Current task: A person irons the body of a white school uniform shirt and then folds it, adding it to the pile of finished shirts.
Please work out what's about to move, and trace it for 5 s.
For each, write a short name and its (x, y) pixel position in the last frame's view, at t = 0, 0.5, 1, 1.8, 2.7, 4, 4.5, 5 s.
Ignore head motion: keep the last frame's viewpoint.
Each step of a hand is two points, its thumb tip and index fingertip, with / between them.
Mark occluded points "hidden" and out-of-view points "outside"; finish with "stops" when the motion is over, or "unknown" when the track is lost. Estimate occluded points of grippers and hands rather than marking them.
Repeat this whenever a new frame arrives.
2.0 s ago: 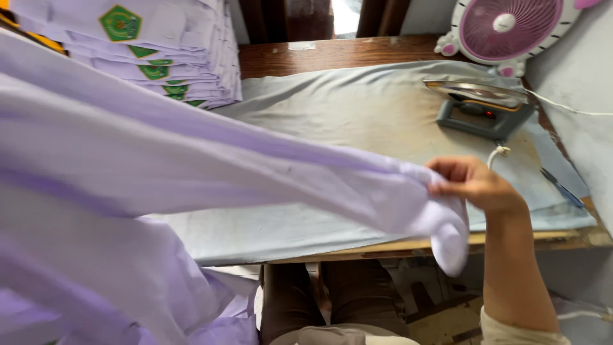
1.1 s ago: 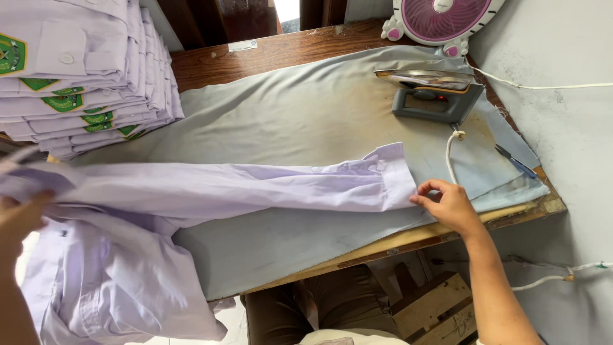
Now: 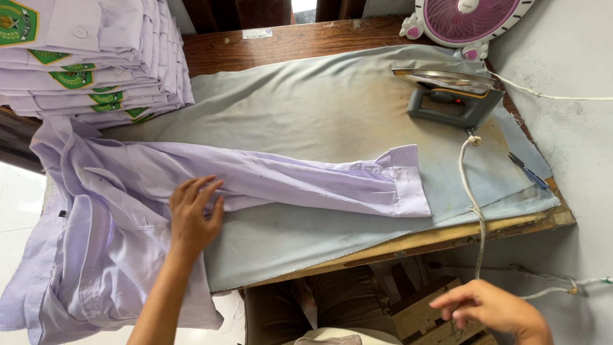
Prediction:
white long-sleeved uniform shirt: (153, 201) (155, 211) (156, 211) (147, 217) hidden (175, 205) stops
small thread snips: (528, 171) (528, 171) (528, 171) (528, 171) (528, 171) (523, 170) (451, 209) (421, 213)
left hand: (223, 203)/(223, 187) (270, 201)/(270, 189) (266, 188)/(262, 185) (206, 296)/(206, 287) unknown
right hand: (458, 321)/(437, 318) (327, 184)/(328, 176) (316, 202)/(318, 199) (428, 271)/(429, 275) (450, 226)/(450, 224) (518, 181)/(529, 176) (455, 207)/(454, 206) (412, 226)/(427, 229)

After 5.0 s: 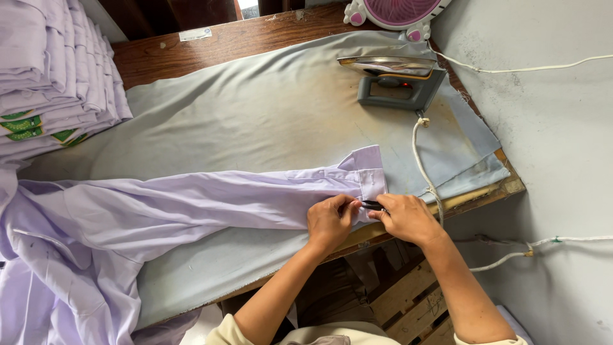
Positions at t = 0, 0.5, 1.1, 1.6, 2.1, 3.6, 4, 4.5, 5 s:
white long-sleeved uniform shirt: (115, 235) (114, 237) (120, 248) (113, 247) (119, 240) (130, 234) (131, 229) (130, 222) (132, 221)
small thread snips: (374, 205) (381, 203) (474, 135) (476, 144) stops
left hand: (356, 208)/(357, 211) (367, 229)/(364, 231) outside (49, 233)/(44, 252) outside (209, 229)/(209, 196) (244, 228)/(237, 194) (387, 163)/(376, 124) (379, 173)/(388, 154)
right hand: (369, 218)/(385, 218) (379, 208)/(388, 216) (473, 143)/(486, 142) (396, 222)/(399, 218) (426, 129)/(425, 134) (389, 159)/(384, 138) (384, 161)/(385, 149) (389, 148)/(390, 143) (400, 153)/(411, 162)

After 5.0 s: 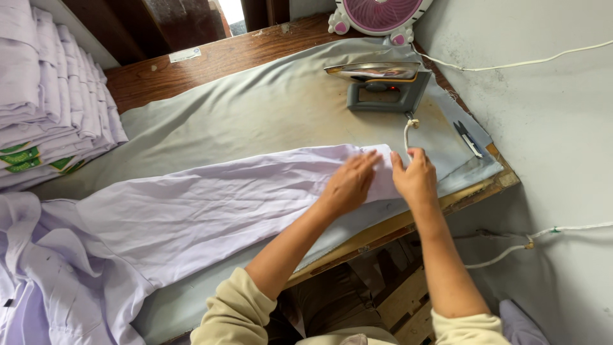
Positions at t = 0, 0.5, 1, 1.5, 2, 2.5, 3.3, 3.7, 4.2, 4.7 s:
white long-sleeved uniform shirt: (134, 244) (137, 246) (139, 243) (132, 247) (133, 250) (138, 254) (154, 261) (161, 261) (156, 258) (159, 253)
left hand: (375, 179)/(382, 160) (385, 145)/(369, 158) (363, 147)/(372, 141) (288, 163)/(295, 147) (331, 224)/(327, 222) outside/(359, 342) outside/(156, 312) (99, 255)/(115, 222) (32, 256)/(45, 241) (112, 217)/(108, 215)
right hand: (394, 157)/(406, 165) (389, 175)/(396, 170) (370, 181)/(375, 157) (371, 181)/(374, 155) stops

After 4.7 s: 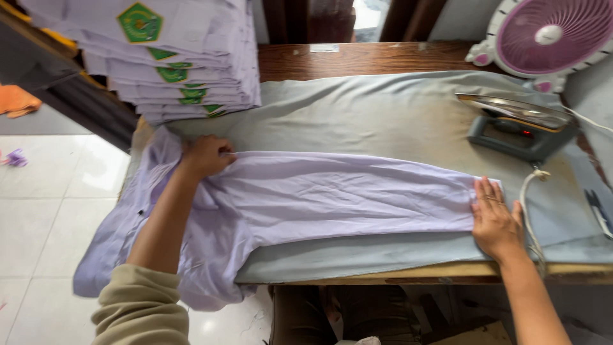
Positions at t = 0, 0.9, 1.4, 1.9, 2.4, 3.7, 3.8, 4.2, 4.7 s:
white long-sleeved uniform shirt: (244, 206) (240, 200) (234, 199) (240, 196) (246, 187) (266, 203) stops
dark grey electric iron: (520, 127) (520, 127) (520, 128) (560, 123) (511, 200) (484, 193) (483, 190) (473, 188) (462, 194)
left hand: (235, 161)/(230, 158) (335, 222)/(332, 185) (321, 207)/(308, 168) (320, 206)/(309, 166) (317, 197)/(307, 165) (282, 180)/(267, 152) stops
right hand: (476, 211)/(478, 187) (457, 210)/(474, 183) (468, 156)/(486, 143) (563, 98)/(594, 129) (503, 171)/(532, 195) (460, 184)/(496, 187) (456, 191)/(493, 190) (445, 192)/(480, 186) (436, 200)/(465, 189)

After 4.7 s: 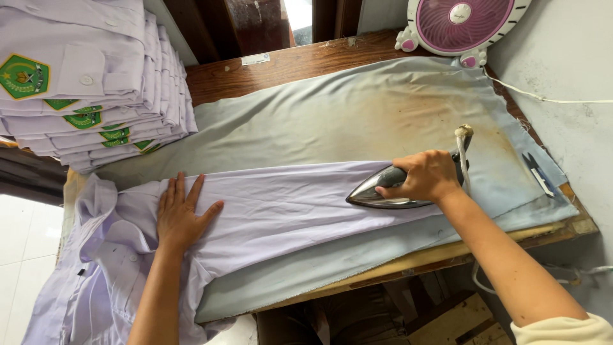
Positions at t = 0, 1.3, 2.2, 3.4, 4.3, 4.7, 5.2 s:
white long-sleeved uniform shirt: (211, 235) (185, 245) (179, 247) (188, 244) (182, 249) stops
dark grey electric iron: (402, 187) (297, 177) (228, 185) (208, 229) (179, 208) (176, 241) (179, 256)
left hand: (223, 207)/(202, 182) (154, 195)/(151, 187) (140, 185)/(140, 183) stops
right hand: (379, 198)/(405, 181) (298, 186)/(323, 168) (231, 191)/(255, 173) (215, 222)/(246, 214) (171, 191)/(193, 175) (179, 229)/(203, 208) (191, 244)/(215, 229)

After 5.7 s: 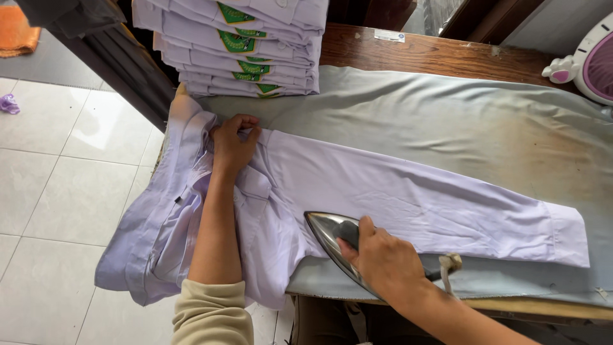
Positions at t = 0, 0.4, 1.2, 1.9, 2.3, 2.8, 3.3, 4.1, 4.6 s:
white long-sleeved uniform shirt: (278, 211) (277, 206) (276, 208) (286, 206) (283, 206) (281, 207) (282, 207) (274, 201) (289, 197)
dark grey electric iron: (354, 249) (361, 211) (433, 225) (499, 234) (463, 230) (373, 188) (361, 180) (355, 209) (514, 233)
left hand: (257, 135)/(256, 129) (256, 136)/(254, 130) (257, 134)/(255, 130) (275, 145)/(269, 137) (269, 137)/(265, 136) (268, 134)/(265, 133) (267, 136)/(261, 135) (264, 139)/(258, 136) (277, 150)/(272, 126)
right hand: (336, 248)/(367, 236) (348, 224)/(366, 198) (416, 236)/(446, 220) (487, 236)/(525, 237) (446, 245)/(476, 227) (350, 193)/(377, 177) (337, 188)/(362, 169) (333, 220)/(358, 202) (491, 227)/(529, 231)

